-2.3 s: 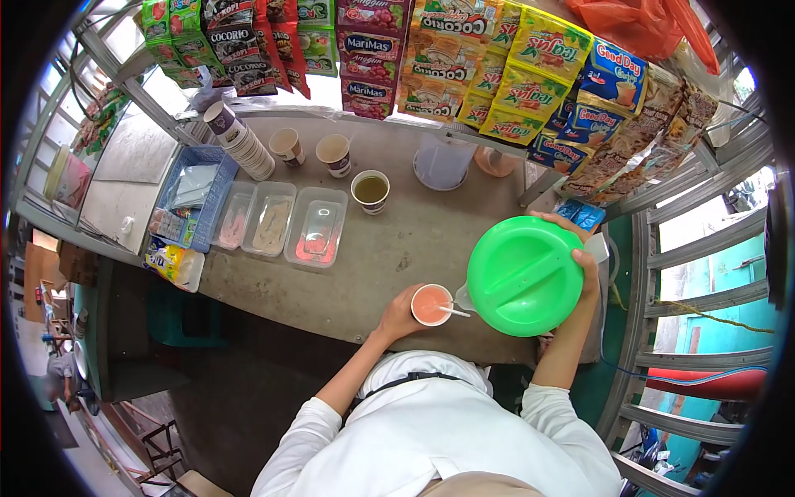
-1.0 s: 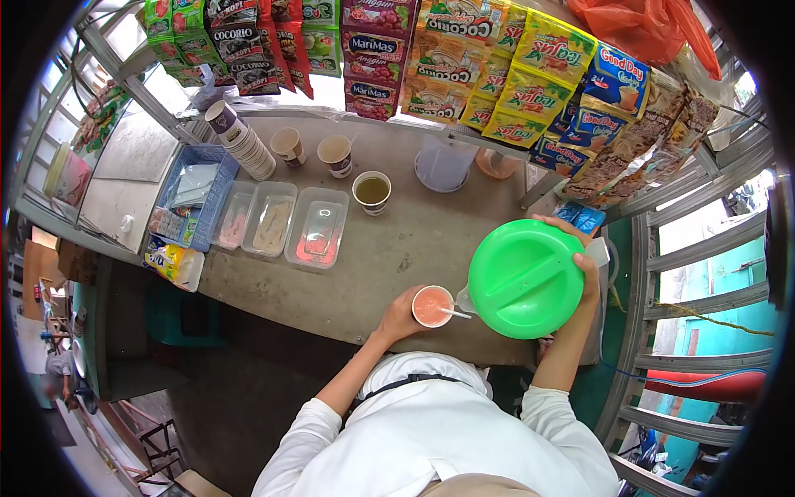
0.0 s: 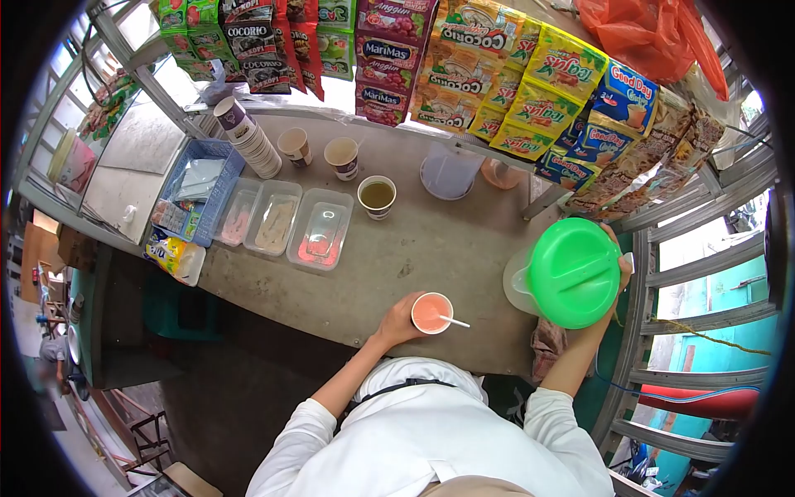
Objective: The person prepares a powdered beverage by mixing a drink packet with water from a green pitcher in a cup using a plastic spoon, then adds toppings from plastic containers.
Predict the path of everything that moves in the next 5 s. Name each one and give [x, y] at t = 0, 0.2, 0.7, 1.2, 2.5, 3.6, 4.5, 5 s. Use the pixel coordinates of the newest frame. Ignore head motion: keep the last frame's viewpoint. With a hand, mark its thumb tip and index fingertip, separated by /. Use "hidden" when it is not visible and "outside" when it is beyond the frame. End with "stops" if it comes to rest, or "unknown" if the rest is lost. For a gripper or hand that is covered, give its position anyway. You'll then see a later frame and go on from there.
white plastic spoon: [452, 321] [452, 321] [452, 321] [452, 321] [435, 329] [434, 314] stops
right hand: [624, 257]/[599, 224] [632, 252]/[608, 224] [626, 257]/[604, 241] [472, 329]/[488, 307] [450, 349]/[445, 347] [448, 331]/[443, 327] stops

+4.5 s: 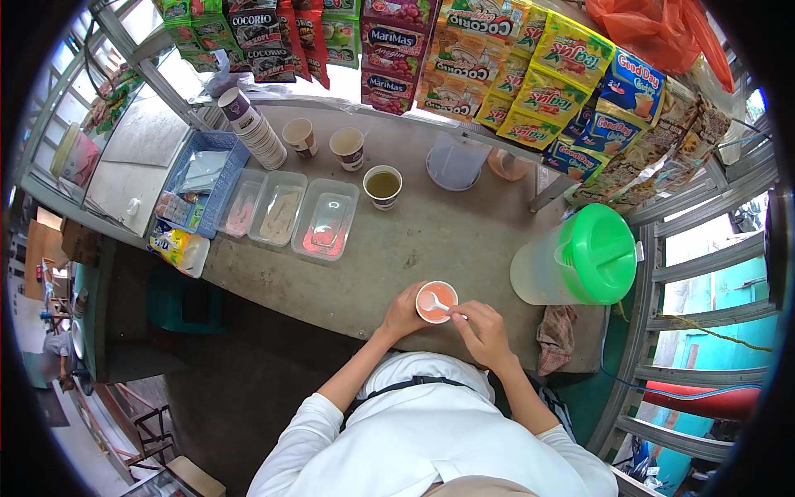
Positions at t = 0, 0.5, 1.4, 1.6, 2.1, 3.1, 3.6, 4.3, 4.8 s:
right hand: [457, 318]/[453, 315] [458, 322]/[454, 317] [457, 321]/[454, 319] [454, 321]/[451, 317] [451, 319]/[450, 315] [451, 330]/[444, 325] [454, 325]/[450, 317] [457, 322]/[456, 319] [464, 309]/[460, 299]

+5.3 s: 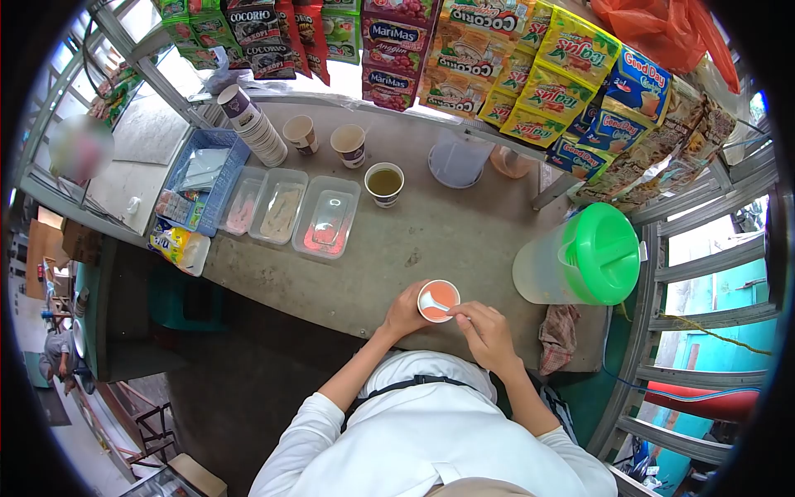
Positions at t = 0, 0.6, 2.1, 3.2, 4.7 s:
paper cup of orange drink: [439, 302] [436, 302] [379, 218] stops
white plastic spoon: [437, 304] [458, 300] [458, 300] [390, 210] [402, 226]
left hand: [441, 314]/[433, 283] [435, 317]/[429, 283] [390, 228]/[367, 209] [395, 239]/[363, 212] [339, 297]/[330, 283]
right hand: [460, 318]/[455, 314] [436, 329]/[484, 275] [373, 238]/[390, 208] [390, 214]/[396, 203] [443, 241]/[429, 235]

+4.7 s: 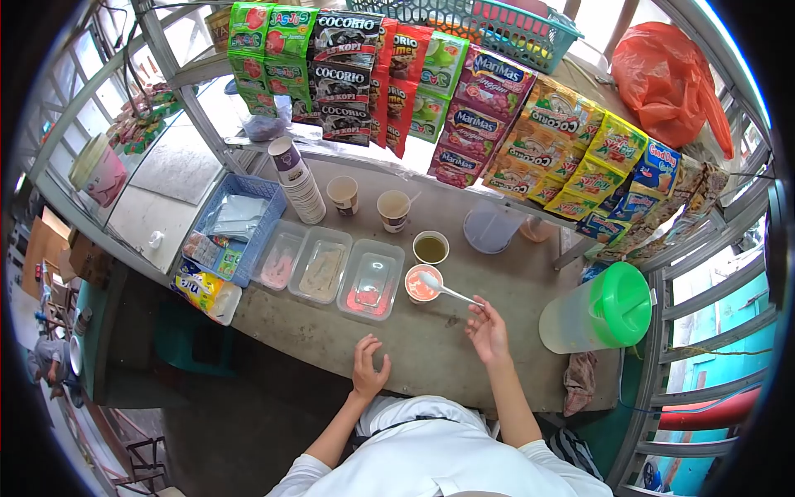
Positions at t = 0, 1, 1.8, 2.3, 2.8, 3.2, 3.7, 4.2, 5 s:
white plastic spoon: [447, 291] [499, 343] [579, 383] [582, 398] [584, 389] [586, 393] [595, 406] [578, 396] [543, 387]
left hand: [385, 356]/[379, 343] [408, 369]/[408, 362] [473, 401]/[474, 397] [566, 383]/[560, 380] [575, 384]/[577, 387] [576, 385]/[577, 387] [570, 379]/[571, 380] [573, 384]/[576, 386] [496, 374]/[497, 373]
right hand: [487, 304]/[473, 298] [540, 358]/[531, 354] [599, 408]/[595, 403] [602, 418]/[594, 415] [576, 419]/[584, 407] [573, 425]/[581, 413] [598, 434]/[599, 422] [591, 424]/[586, 415] [588, 401]/[573, 398]

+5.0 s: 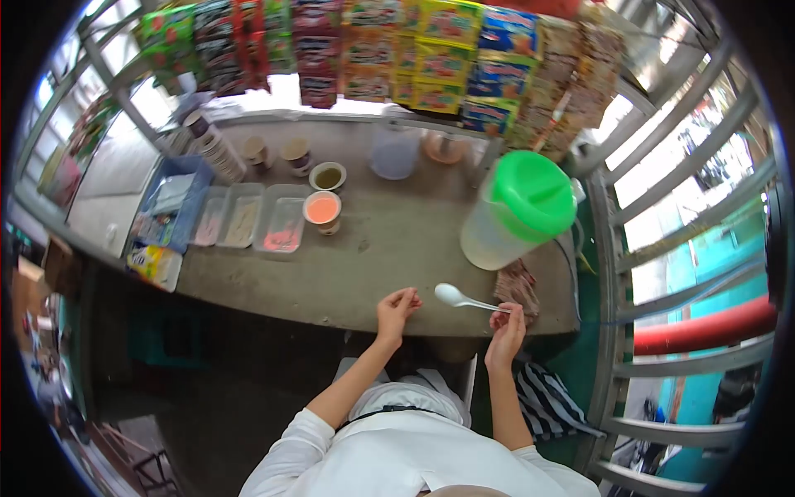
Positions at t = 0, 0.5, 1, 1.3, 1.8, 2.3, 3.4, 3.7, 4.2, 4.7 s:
white plastic spoon: [467, 301] [343, 284] [264, 247] [226, 227] hidden hidden [190, 237] [214, 289] [242, 294] [225, 265]
empty printed paper cup: [197, 125] [197, 125] [197, 125] [197, 125] [197, 125] [198, 125] [202, 214] [206, 251] [196, 276] [186, 278]
left hand: [410, 291]/[415, 292] [238, 297]/[248, 305] [186, 236]/[191, 240] [193, 227]/[195, 226] [194, 173]/[187, 163] [203, 156]/[192, 143] [196, 233]/[189, 205] [198, 261]/[182, 222] [206, 282]/[175, 255] [192, 287]/[172, 267]
right hand: [522, 309]/[504, 308] [360, 237]/[356, 261] [208, 212]/[214, 217] [201, 212]/[206, 205] [179, 148]/[187, 118] [184, 138]/[199, 105] [189, 206]/[208, 188] [221, 243]/[219, 251] [248, 253]/[243, 255] [241, 237]/[238, 248]

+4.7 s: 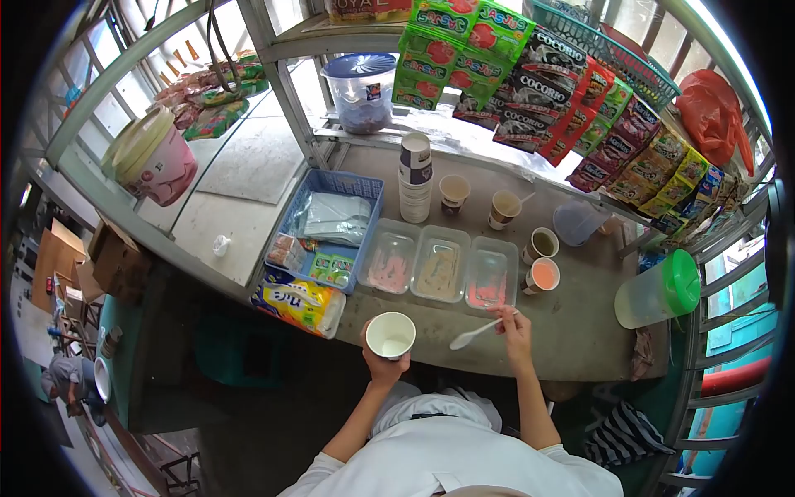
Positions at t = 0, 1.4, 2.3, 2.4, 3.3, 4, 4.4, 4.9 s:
white plastic spoon: [476, 332] [408, 271] [406, 252] [405, 251] [401, 270] [397, 266] [396, 266] [404, 267]
empty printed paper cup: [390, 337] [367, 317] [366, 303] [364, 300] [371, 310] stops
left hand: [415, 352]/[375, 324] [381, 333]/[349, 301] [380, 319]/[346, 287] [380, 315]/[344, 286] [385, 326]/[351, 296] stops
right hand: [512, 307]/[490, 314] [437, 271]/[424, 273] [426, 251]/[420, 255] [423, 248]/[419, 253] [415, 269]/[414, 274] [417, 275]/[413, 271] [413, 277]/[410, 272] [425, 275]/[418, 275]

